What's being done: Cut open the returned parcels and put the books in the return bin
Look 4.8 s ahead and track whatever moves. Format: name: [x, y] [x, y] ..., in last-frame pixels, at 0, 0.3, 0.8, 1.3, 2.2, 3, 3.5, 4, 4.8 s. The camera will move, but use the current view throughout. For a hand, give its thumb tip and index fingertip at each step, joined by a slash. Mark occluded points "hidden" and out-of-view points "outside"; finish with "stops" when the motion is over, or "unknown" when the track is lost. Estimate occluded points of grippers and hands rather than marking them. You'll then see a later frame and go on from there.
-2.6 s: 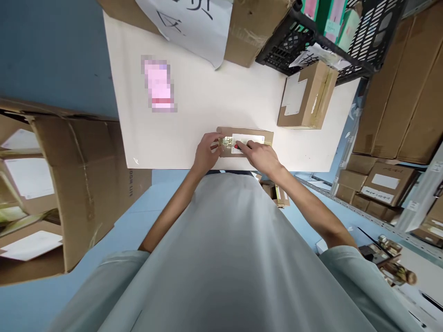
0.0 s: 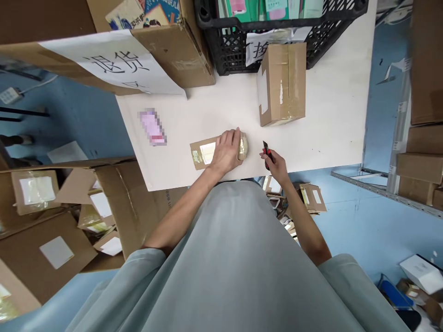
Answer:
small oblong cardboard parcel: [217, 150] [236, 136] [219, 146] [220, 149] [218, 148] [220, 150] [221, 152] [223, 150] [223, 146]
red and black utility knife: [267, 156] [254, 163] [191, 179] [161, 183] [139, 176] [141, 183] [155, 188] [173, 207] [248, 153]
left hand: [243, 159]/[241, 127] [232, 162]/[208, 119] [199, 160]/[196, 142] [201, 147]/[203, 145] [201, 146]/[202, 144] [203, 147]/[204, 146] [204, 150]/[206, 148] [204, 148]/[206, 146] [239, 152]/[241, 142]
right hand: [264, 152]/[261, 151] [261, 154]/[258, 151] [230, 168]/[233, 161] [217, 174]/[222, 159] [211, 173]/[214, 155] [208, 173]/[213, 158] [216, 178]/[220, 164] [226, 192]/[228, 176] [251, 155]/[250, 142]

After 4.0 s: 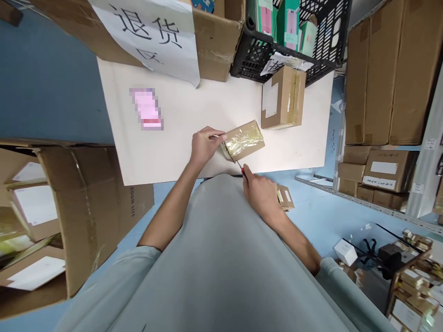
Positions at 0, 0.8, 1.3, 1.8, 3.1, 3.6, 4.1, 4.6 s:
small oblong cardboard parcel: [243, 141] [242, 137] [242, 140] [243, 143] [246, 142] [240, 149] [237, 150] [233, 146]
red and black utility knife: [244, 172] [287, 139] [289, 140] [289, 143] hidden hidden [289, 152] [289, 152]
left hand: [226, 137]/[227, 136] [256, 144]/[256, 137] [257, 147]/[255, 139] [257, 150]/[257, 140] [249, 156]/[243, 131] [205, 155]/[201, 150] [214, 153]/[210, 145] [210, 154]/[207, 149]
right hand: [248, 177]/[246, 164] [267, 148]/[262, 138] [266, 151]/[262, 140] [269, 156]/[266, 146] [257, 154]/[260, 131] [243, 162]/[233, 131] [252, 161]/[260, 139] [251, 152]/[251, 150]

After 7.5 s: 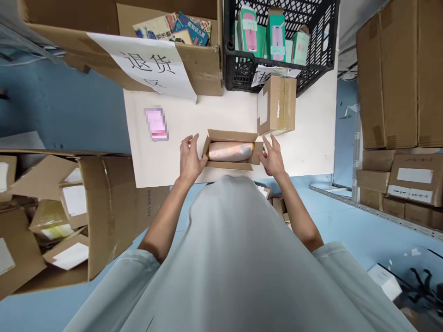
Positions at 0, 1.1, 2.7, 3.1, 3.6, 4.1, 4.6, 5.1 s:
small oblong cardboard parcel: [231, 150] [230, 155] [218, 153] [222, 167] stops
orange paperback book: [231, 151] [235, 152] [235, 141] [218, 137] [217, 136] [209, 140] [218, 135] [220, 136]
white foam wrapping sheet: [231, 151] [235, 152] [236, 143] [227, 139] [223, 131] [211, 137] [218, 133] [222, 133]
left hand: [205, 156]/[202, 136] [228, 162]/[229, 147] [227, 152]/[223, 142] [212, 142]/[210, 133] [199, 131]/[214, 140] [186, 137]/[198, 143] [172, 128]/[173, 122] [203, 140]/[200, 141]
right hand: [258, 152]/[260, 136] [248, 170]/[252, 140] [239, 163]/[243, 142] [248, 144]/[244, 136] [237, 142]/[258, 112] [223, 144]/[227, 139] [237, 140]/[240, 133] [240, 142]/[242, 134]

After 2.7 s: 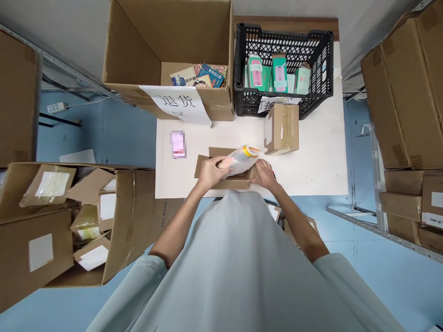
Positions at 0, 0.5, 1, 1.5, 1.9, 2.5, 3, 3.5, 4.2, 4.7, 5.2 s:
small oblong cardboard parcel: [227, 170] [229, 182] stops
orange paperback book: [239, 160] [223, 157] [221, 156] [215, 159] [222, 156] [224, 156] [147, 134] [128, 123] [160, 135] [158, 143] [175, 139]
white foam wrapping sheet: [241, 161] [231, 158] [226, 152] [216, 157] [222, 154] [226, 154] [226, 153] [225, 157] [217, 180] stops
left hand: [232, 169]/[230, 160] [216, 161]/[217, 153] [207, 152]/[221, 159] [197, 156]/[207, 161] [185, 150]/[188, 145] [209, 160]/[208, 160] [127, 149]/[125, 147] [102, 143]/[101, 140] [129, 139]/[142, 136] [139, 145]/[147, 141] [156, 143]/[159, 142]
right hand: [246, 180]/[250, 160] [249, 163]/[247, 155] [235, 162]/[255, 137] [225, 163]/[231, 158] [237, 160]/[243, 153] [240, 161]/[245, 154] [244, 158]/[238, 160] [228, 173]/[224, 168] [204, 162]/[211, 162] [187, 174]/[207, 181] [201, 174]/[215, 178]

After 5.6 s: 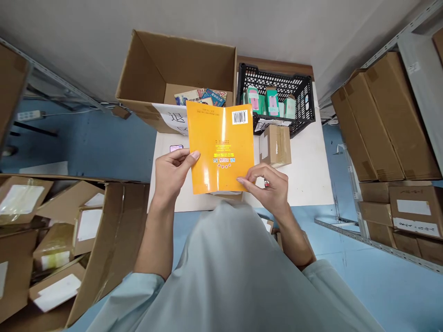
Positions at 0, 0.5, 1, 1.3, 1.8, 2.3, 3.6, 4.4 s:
orange paperback book: [221, 148] [233, 147] [227, 140] [232, 143] [233, 154] [230, 154] [236, 158] [241, 161]
left hand: [201, 153]/[197, 153] [214, 151]/[208, 152] [213, 148]/[207, 147] [219, 160]/[216, 160] [205, 159]/[205, 153] [216, 171]/[212, 163] [223, 166]/[221, 164] [223, 165]/[216, 153]
right hand: [238, 179]/[249, 187] [258, 172]/[246, 166] [256, 158]/[256, 163] [260, 145]/[248, 154] [249, 159]/[249, 151] [245, 158]/[248, 148] [253, 160]/[249, 155] [250, 163]/[246, 162]

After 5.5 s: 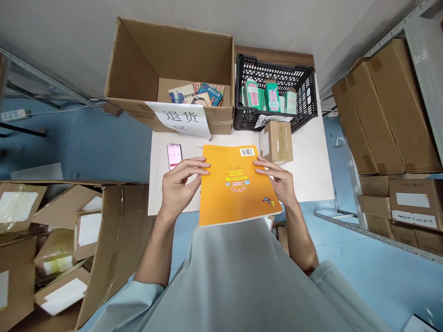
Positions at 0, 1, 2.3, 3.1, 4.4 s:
small oblong cardboard parcel: [211, 190] [211, 190] [211, 190] [211, 190] [223, 179]
orange paperback book: [235, 184] [234, 176] [262, 174] [196, 154] [205, 94]
white foam wrapping sheet: [203, 154] [203, 154] [203, 154] [203, 154] [226, 179]
left hand: [207, 172]/[207, 176] [212, 164]/[204, 177] [245, 202]/[262, 193] [197, 161]/[199, 160] [220, 183]/[226, 178]
right hand: [259, 176]/[256, 172] [262, 165]/[267, 180] [249, 178]/[253, 178] [199, 181]/[191, 163] [239, 189]/[237, 169]

